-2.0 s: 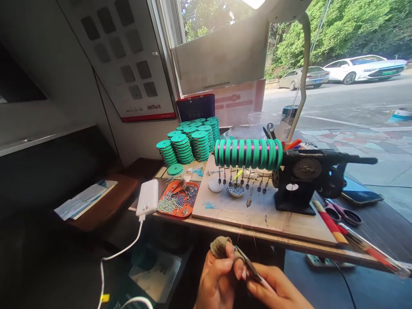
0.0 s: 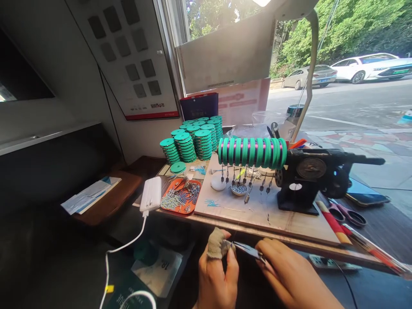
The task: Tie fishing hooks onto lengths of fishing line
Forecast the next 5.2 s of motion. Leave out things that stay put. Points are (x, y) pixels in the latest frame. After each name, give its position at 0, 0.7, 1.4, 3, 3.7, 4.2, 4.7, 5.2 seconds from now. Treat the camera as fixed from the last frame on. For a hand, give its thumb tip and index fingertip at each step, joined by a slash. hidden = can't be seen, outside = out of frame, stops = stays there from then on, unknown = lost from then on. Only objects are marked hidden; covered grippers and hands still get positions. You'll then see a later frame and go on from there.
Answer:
pink-handled pliers: (259, 256) (259, 254) (262, 257) (299, 266) (266, 257) (330, 243) (395, 229) (398, 232)
thin metal needle: (230, 245) (232, 240) (235, 235) (237, 257) (231, 242) (234, 249) (237, 250) (237, 245)
left hand: (230, 250)/(230, 235) (233, 252)/(234, 236) (236, 255)/(237, 259) (231, 243)/(228, 239) (230, 245)/(227, 241) (232, 245)/(231, 243) (236, 246)/(236, 245) (236, 255)/(230, 243)
right hand: (262, 261)/(259, 267) (267, 258)/(262, 264) (255, 265)/(263, 282) (293, 273)/(287, 273) (266, 266)/(259, 266) unknown

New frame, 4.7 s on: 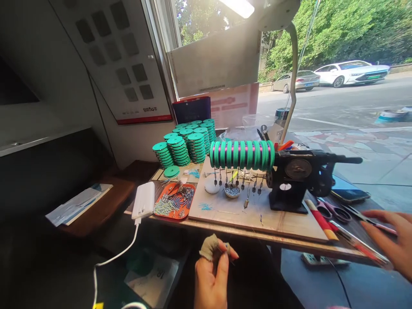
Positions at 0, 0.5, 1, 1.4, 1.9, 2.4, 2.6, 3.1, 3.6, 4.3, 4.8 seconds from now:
thin metal needle: (230, 254) (230, 248) (231, 246) (234, 253) hidden hidden hidden (239, 274) hidden hidden (234, 247)
red and yellow stick: (321, 221) (321, 221) (321, 221) (321, 221) (321, 221) (317, 213) (318, 214) (232, 236) (257, 220) (229, 220) (305, 222)
left hand: (228, 250)/(229, 249) (230, 259)/(224, 247) (228, 242)/(226, 238) (232, 250)/(232, 246) unknown
right hand: (333, 221)/(335, 220) (231, 239)/(235, 250) (231, 237)/(235, 248) (259, 236)/(255, 235) (350, 212)/(342, 214) (320, 214)/(314, 212) (322, 213)/(314, 205) (251, 243)/(236, 237) (232, 215)/(243, 235) (230, 205)/(240, 214) (293, 222)/(286, 206)

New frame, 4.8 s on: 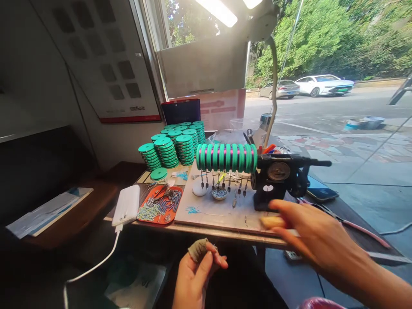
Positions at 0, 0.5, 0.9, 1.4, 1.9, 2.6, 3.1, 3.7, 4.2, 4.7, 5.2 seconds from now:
thin metal needle: (218, 253) (220, 268) (219, 272) (216, 262) (218, 271) (217, 265) (216, 268) (216, 267) (215, 256) (213, 261) (215, 252)
red and yellow stick: (283, 226) (300, 227) stops
left hand: (213, 251)/(215, 250) (224, 257)/(223, 258) (227, 260)/(231, 265) (226, 259)/(228, 264) (222, 258)/(228, 262) (226, 256)/(228, 264) (222, 255)/(227, 265) (220, 255)/(225, 267) (221, 253)/(225, 261) (219, 249)/(221, 258) (216, 254)/(218, 252)
right hand: (274, 225)/(269, 210) (278, 236)/(270, 230) (219, 255)/(224, 263) (219, 254)/(222, 261) (219, 253)/(221, 259) (218, 250)/(224, 259) (218, 249)/(224, 257) (217, 249)/(223, 258) (226, 247)/(226, 252) (221, 246)/(219, 254) (219, 246)/(221, 257)

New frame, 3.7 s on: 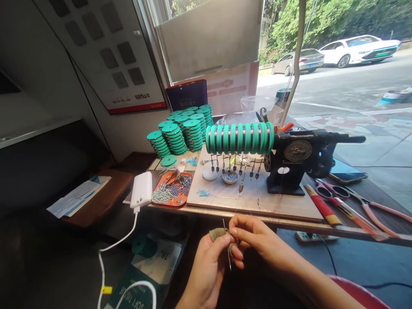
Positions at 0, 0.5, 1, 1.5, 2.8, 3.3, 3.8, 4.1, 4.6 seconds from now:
thin metal needle: (227, 244) (226, 234) (224, 239) (226, 231) (224, 236) (223, 235) (222, 238) (223, 236) (225, 228)
left hand: (232, 233)/(237, 244) (232, 232)/(236, 239) (230, 228)/(233, 237) (227, 232)/(229, 231) (229, 227)/(231, 238) (232, 227)/(234, 242) (226, 230)/(227, 235) (229, 228)/(231, 236) (226, 231)/(231, 241)
right hand: (228, 228)/(234, 236) (237, 226)/(237, 230) (232, 225)/(230, 233) (230, 226)/(232, 235) stops

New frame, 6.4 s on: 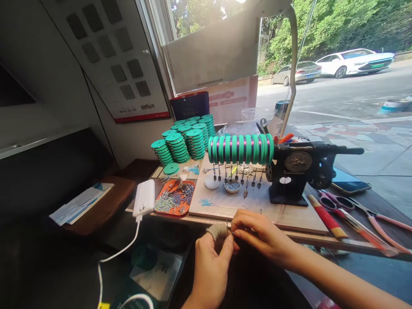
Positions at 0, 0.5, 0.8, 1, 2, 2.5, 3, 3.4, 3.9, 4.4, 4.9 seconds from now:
left hand: (233, 233)/(239, 244) (232, 237)/(236, 234) (233, 229)/(237, 238) (231, 227)/(234, 236) (233, 229)/(234, 232) (233, 229)/(236, 234) (235, 228)/(238, 238) (236, 229)/(236, 234) (234, 231)/(235, 234) (234, 229)/(235, 237) (233, 230)/(232, 237)
right hand: (234, 231)/(237, 240) (233, 230)/(237, 239) (235, 226)/(233, 230) (242, 222)/(236, 223) (231, 225)/(234, 233) (234, 225)/(234, 232) (233, 224)/(234, 230) (234, 226)/(234, 233) (235, 226)/(235, 230) (237, 227)/(230, 231) (236, 227)/(231, 232)

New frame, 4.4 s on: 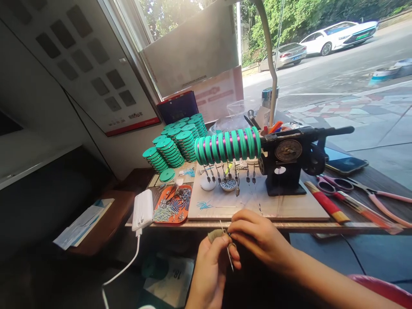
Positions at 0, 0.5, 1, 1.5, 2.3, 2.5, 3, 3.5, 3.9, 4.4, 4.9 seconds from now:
thin metal needle: (227, 245) (227, 246) (228, 245) (229, 244) (232, 231) (234, 231) (233, 229) stops
left hand: (231, 234)/(233, 243) (231, 236)/(231, 242) (231, 235)/(232, 246) (234, 232)/(239, 253) (230, 239)/(237, 237) (228, 237)/(237, 241) (229, 236)/(237, 239) (234, 232)/(236, 232) (235, 232)/(237, 229) (235, 232)/(238, 230) (235, 235)/(240, 234)
right hand: (234, 232)/(228, 237) (232, 232)/(229, 237) (231, 234)/(236, 244) (234, 234)/(236, 244) (237, 233)/(236, 240) (236, 233)/(237, 238) (237, 230)/(240, 236) (234, 229)/(238, 235) stops

